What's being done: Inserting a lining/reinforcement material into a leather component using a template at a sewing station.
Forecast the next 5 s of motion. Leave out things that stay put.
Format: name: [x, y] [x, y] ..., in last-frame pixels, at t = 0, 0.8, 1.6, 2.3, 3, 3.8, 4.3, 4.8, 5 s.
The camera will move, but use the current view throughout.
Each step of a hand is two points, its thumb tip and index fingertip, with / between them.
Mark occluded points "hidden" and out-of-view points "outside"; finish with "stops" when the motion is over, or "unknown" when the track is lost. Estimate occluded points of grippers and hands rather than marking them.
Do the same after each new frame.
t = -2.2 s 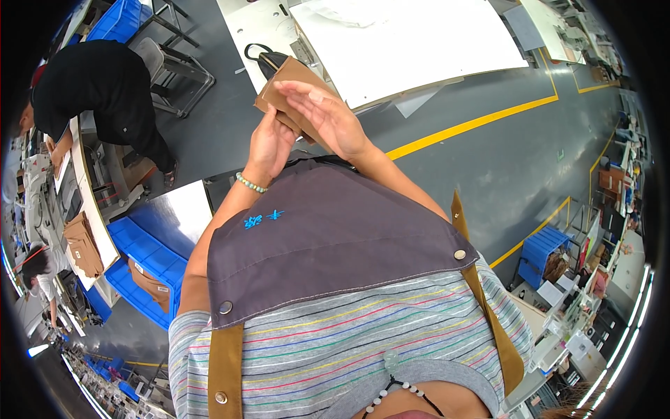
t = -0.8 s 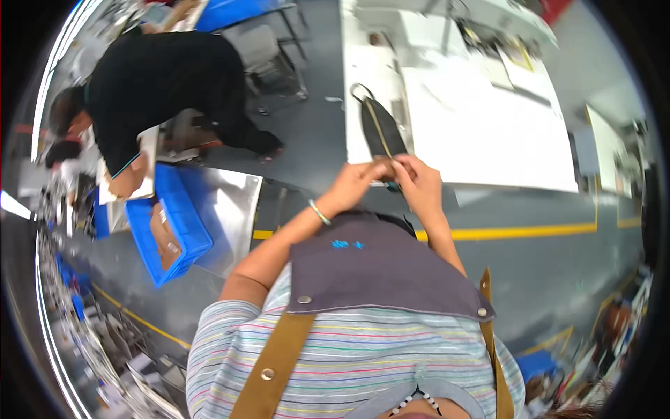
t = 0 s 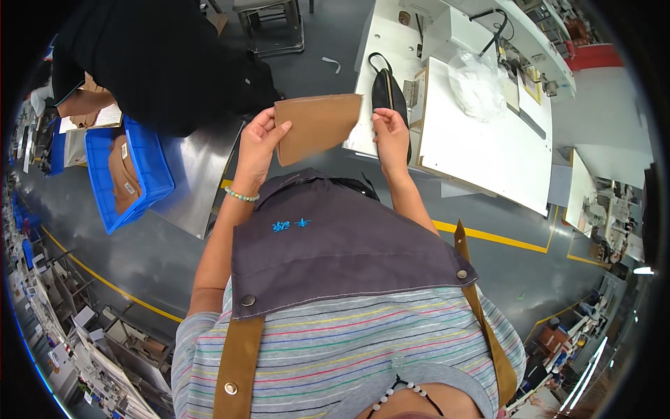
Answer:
brown fabric piece with white lining: [316, 125] [280, 104] [265, 59] [253, 5] outside outside outside stops
left hand: [289, 123]/[289, 110] [254, 96]/[255, 82] [238, 68]/[238, 66] [240, 5]/[245, 7] outside outside outside outside outside
right hand: [374, 115]/[373, 113] [296, 83]/[292, 87] [277, 31]/[270, 37] outside outside outside outside stops

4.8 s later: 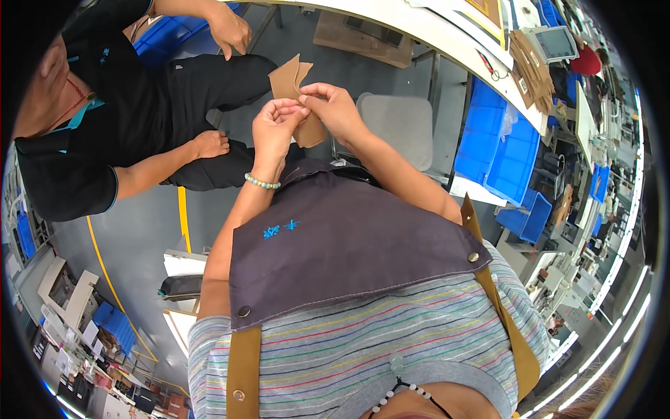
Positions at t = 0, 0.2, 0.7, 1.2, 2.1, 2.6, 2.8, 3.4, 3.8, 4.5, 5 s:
brown fabric piece with white lining: [296, 96] [295, 98] [294, 100] [295, 109] [270, 84] [261, 76] [333, 35] [355, 99] [375, 108] [383, 109] [413, 122]
left hand: [302, 110]/[298, 103] [302, 113]/[295, 104] [296, 113]/[293, 106] [299, 113]/[295, 110] [275, 103]/[270, 100] [238, 115]/[233, 111] [221, 119]/[218, 116] [347, 101]/[348, 102] [326, 107]/[341, 105] [370, 135]/[366, 151] [372, 125]/[381, 140]
right hand: [301, 100]/[298, 96] [301, 101]/[296, 97] [299, 101]/[294, 98] [305, 111]/[304, 102] [286, 87]/[293, 60] [288, 69]/[280, 70] [348, 42]/[334, 43] [361, 97]/[367, 104] [415, 105]/[403, 103] [421, 109]/[408, 105] [447, 123]/[435, 117]

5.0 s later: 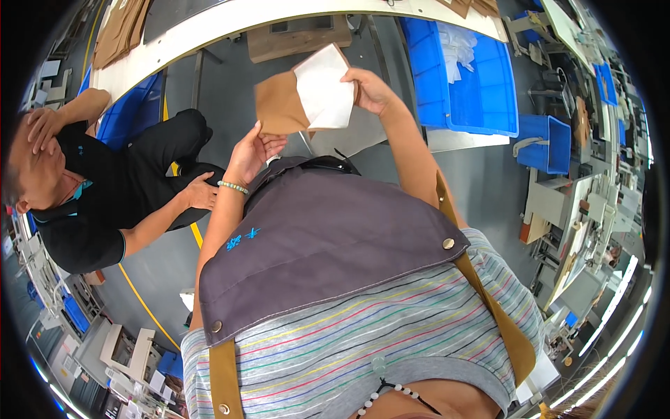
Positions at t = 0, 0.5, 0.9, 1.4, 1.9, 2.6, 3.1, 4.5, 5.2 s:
brown fabric piece with white lining: [304, 96] [320, 98] [340, 97] [333, 84] [326, 87] [350, 75] [482, 100] [450, 41] [450, 41]
left hand: [262, 121]/[281, 129] [292, 121]/[291, 123] [288, 119]/[292, 116] [289, 91]/[308, 87] [286, 95]/[293, 102] [288, 99]/[299, 100] [314, 19]/[327, 3] [305, 18]/outside [311, 10]/outside
right hand: [342, 77]/[331, 78] [363, 80]/[347, 79] [392, 79]/[377, 75] [355, 88]/[351, 84] [363, 87]/[359, 82] [381, 86]/[379, 69] [482, 120]/[486, 122] [373, 94]/[385, 78] [395, 75]/[391, 70]

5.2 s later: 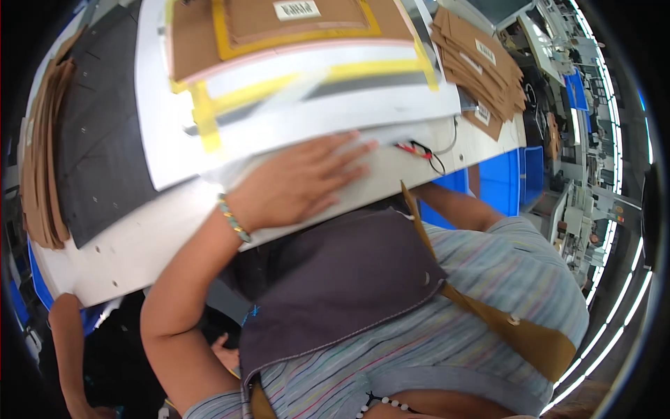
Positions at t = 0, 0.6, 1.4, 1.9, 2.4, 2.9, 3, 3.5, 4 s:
translucent white lining strips: [277, 120] [315, 134] [288, 122] [273, 110] [297, 94] [289, 107] stops
left hand: [332, 199]/[367, 163] [301, 194]/[311, 150] [303, 159]/[329, 132] [251, 146]/[246, 98] [253, 104]/[270, 66] [242, 49]/[237, 17] [245, 42]/[232, 10] [220, 33]/[191, 16] [211, 33]/[205, 13]
right hand: [404, 198]/[396, 184] [420, 146]/[408, 126] [383, 123]/[376, 117] [316, 112]/[284, 94] [357, 81]/[342, 55] [303, 25]/[291, 12] [300, 23]/[286, 11] [240, 5]/outside [256, 12]/[260, 12]

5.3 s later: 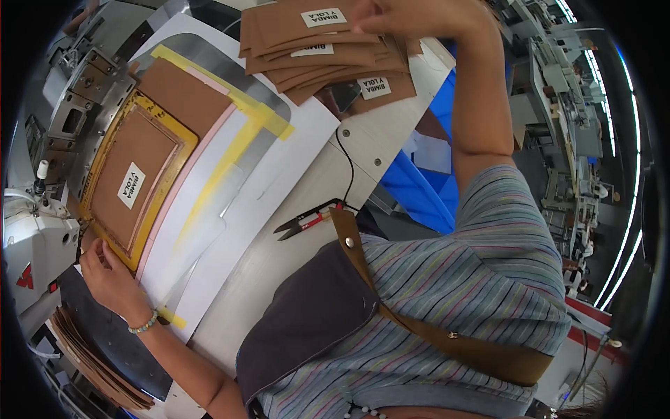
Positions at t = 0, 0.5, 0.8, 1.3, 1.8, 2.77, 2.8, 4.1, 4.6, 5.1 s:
red and black thread snips: [304, 221] [305, 230] [196, 143] [109, 191] [106, 211] [97, 201] [97, 202] [96, 204] [125, 151] [199, 70]
left hand: [103, 244]/[99, 242] [107, 237]/[105, 234] [106, 241]/[104, 240] [107, 236]/[105, 235] [107, 236]/[105, 235] [110, 239]/[105, 239] [111, 239]/[105, 239] [93, 216]/[88, 211] [96, 217]/[90, 212] [103, 251]/[94, 251]
right hand: [375, 35]/[383, 31] [318, 238]/[300, 226] [203, 157]/[216, 163] [107, 202]/[120, 183] [112, 223]/[109, 201] [104, 205]/[104, 192] [104, 205]/[104, 192] [106, 206]/[106, 195] [110, 201]/[112, 196] [193, 80]/[211, 66]

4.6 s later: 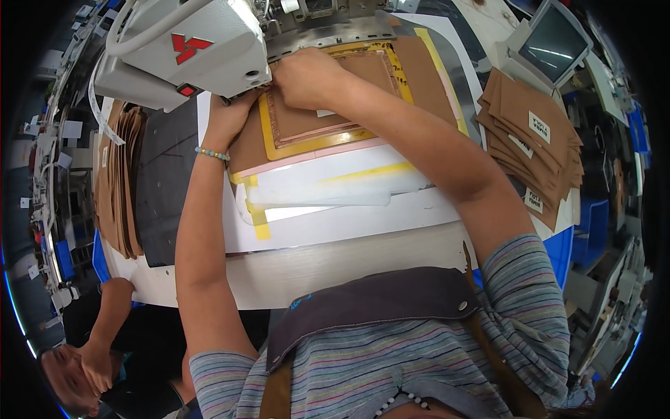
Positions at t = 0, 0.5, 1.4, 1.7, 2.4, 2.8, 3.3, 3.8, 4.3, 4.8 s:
red and black thread snips: [359, 74] [470, 91] [502, 181] stops
left hand: [260, 87]/[256, 78] [237, 115]/[227, 107] [225, 122]/[224, 124] [240, 116]/[236, 119] [241, 117]/[236, 117] [238, 119]/[231, 118] [234, 122]/[230, 122] [226, 117]/[226, 119] [234, 121]/[230, 120] [229, 135]/[229, 113]
right hand: [290, 89]/[292, 87] [465, 95]/[476, 96] [525, 56]/[539, 61] [535, 58]/[550, 59] [535, 62]/[550, 60] [502, 36]/[517, 16] [471, 47]/[487, 34] [526, 61]/[539, 69] [503, 56]/[508, 35] [498, 62]/[513, 51]

